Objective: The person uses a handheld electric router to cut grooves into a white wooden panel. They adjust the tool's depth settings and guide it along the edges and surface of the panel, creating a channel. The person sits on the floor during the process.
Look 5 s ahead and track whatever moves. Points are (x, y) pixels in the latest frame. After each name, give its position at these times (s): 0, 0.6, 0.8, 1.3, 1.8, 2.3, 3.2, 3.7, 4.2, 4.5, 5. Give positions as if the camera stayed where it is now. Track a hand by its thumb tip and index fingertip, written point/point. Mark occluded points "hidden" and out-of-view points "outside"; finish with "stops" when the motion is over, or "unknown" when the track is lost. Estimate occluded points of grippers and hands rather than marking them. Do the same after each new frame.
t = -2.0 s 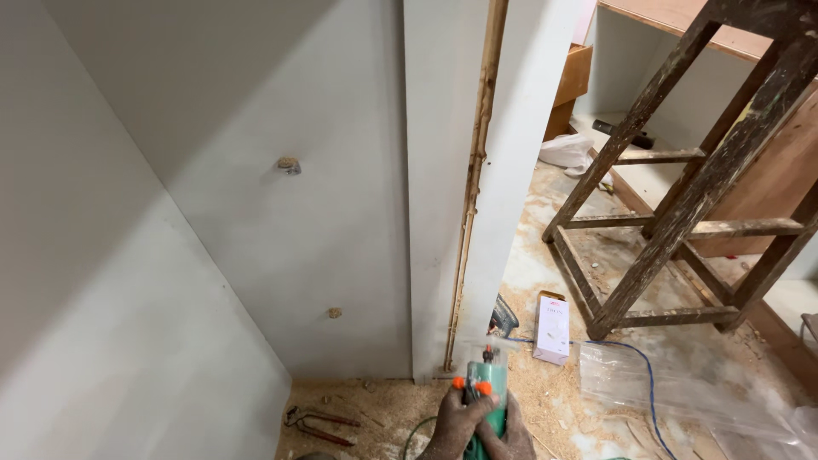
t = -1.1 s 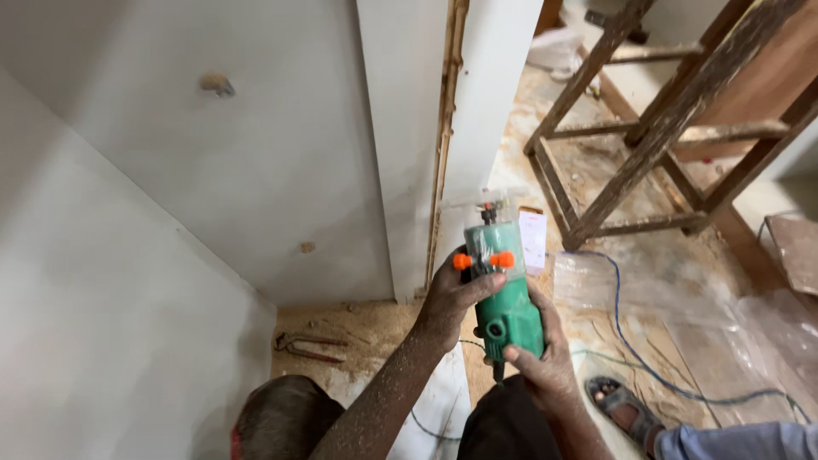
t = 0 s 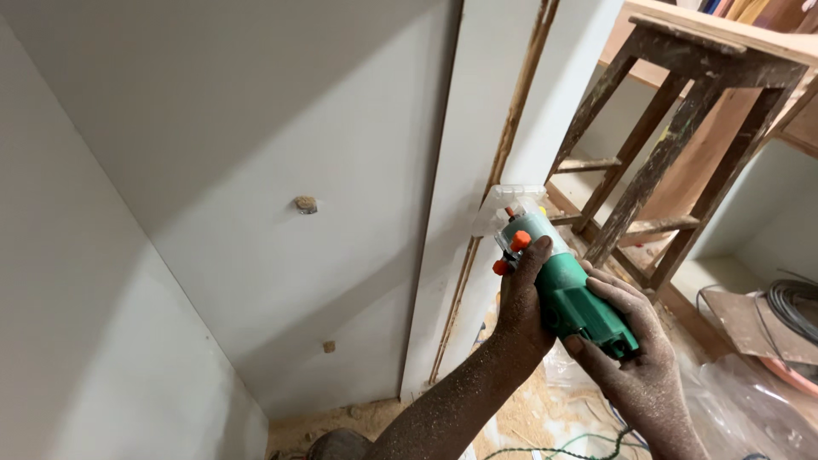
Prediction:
green electric trim router: (560, 281) (561, 239) (560, 237) (548, 221) (551, 217) (555, 216) (609, 285) (624, 294) (617, 291) (623, 294) (614, 260)
left hand: (540, 244)/(549, 239) (545, 210)/(550, 206) (545, 208)/(546, 202) (532, 195)/(543, 189) (532, 189)/(541, 189) (536, 186)/(545, 189) (619, 254)/(605, 243) (642, 266)/(618, 247) (626, 255)/(614, 246) (627, 256)/(614, 246) (610, 214)/(620, 218)
right hand: (567, 341)/(591, 281) (585, 279)/(603, 234) (586, 276)/(602, 230) (572, 264)/(591, 214) (571, 264)/(587, 210) (574, 262)/(591, 210) (647, 378)/(656, 304) (658, 383)/(666, 311) (683, 393)/(680, 331) (680, 385)/(690, 326) (665, 336)/(674, 268)

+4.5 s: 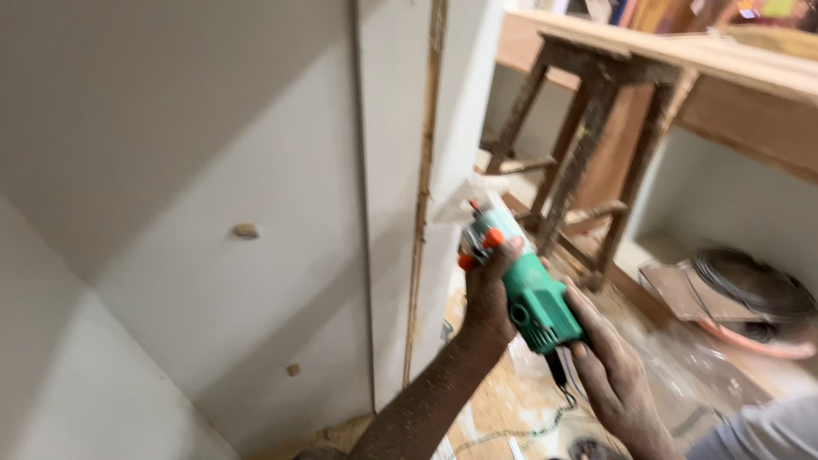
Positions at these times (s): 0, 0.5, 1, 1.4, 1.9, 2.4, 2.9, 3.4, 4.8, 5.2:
green electric trim router: (521, 277) (502, 250) (506, 179) (492, 171) (493, 159) (490, 154) (493, 145) (504, 144) (495, 173) (491, 186)
left hand: (515, 244)/(513, 238) (484, 212)/(501, 213) (484, 145)/(506, 154) (466, 140)/(492, 148) (464, 121)/(491, 128) (460, 116)/(486, 125) (464, 113)/(483, 121) (475, 110)/(495, 124) (468, 143)/(486, 148) (466, 157)/(482, 162)
right hand: (576, 344)/(575, 292) (554, 305)/(550, 246) (514, 235)/(529, 169) (489, 221)/(504, 160) (488, 206)/(506, 146) (487, 197)/(502, 135) (494, 188)/(514, 128) (504, 200)/(529, 128) (491, 218)/(503, 152) (484, 231)/(496, 165)

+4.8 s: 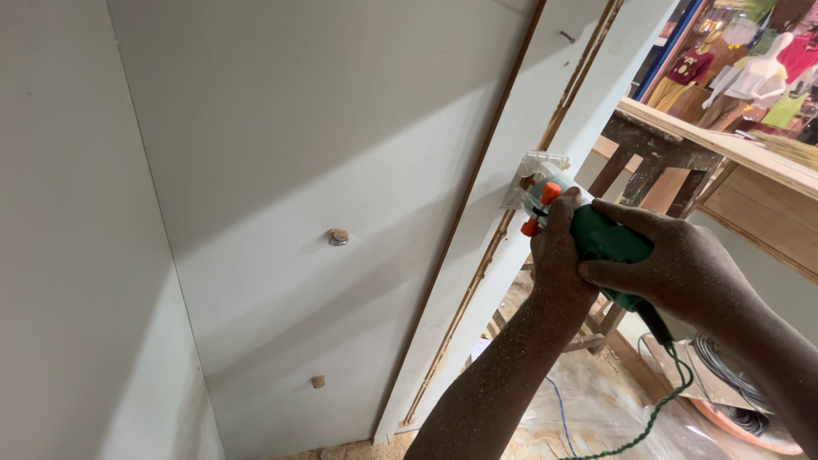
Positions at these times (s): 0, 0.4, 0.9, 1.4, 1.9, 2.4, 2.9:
green electric trim router: (589, 231) (580, 242) (567, 255) (560, 258) (557, 259) stops
left hand: (567, 196)/(577, 203) (558, 208)/(567, 214) (546, 222)/(556, 229) (538, 229)/(548, 232) (536, 229)/(545, 232) (535, 233)/(546, 238) (534, 236)/(542, 241)
right hand: (584, 276)/(600, 212) (573, 287)/(590, 223) (559, 296)/(574, 234) (551, 300)/(567, 237) (549, 301)/(564, 239) stops

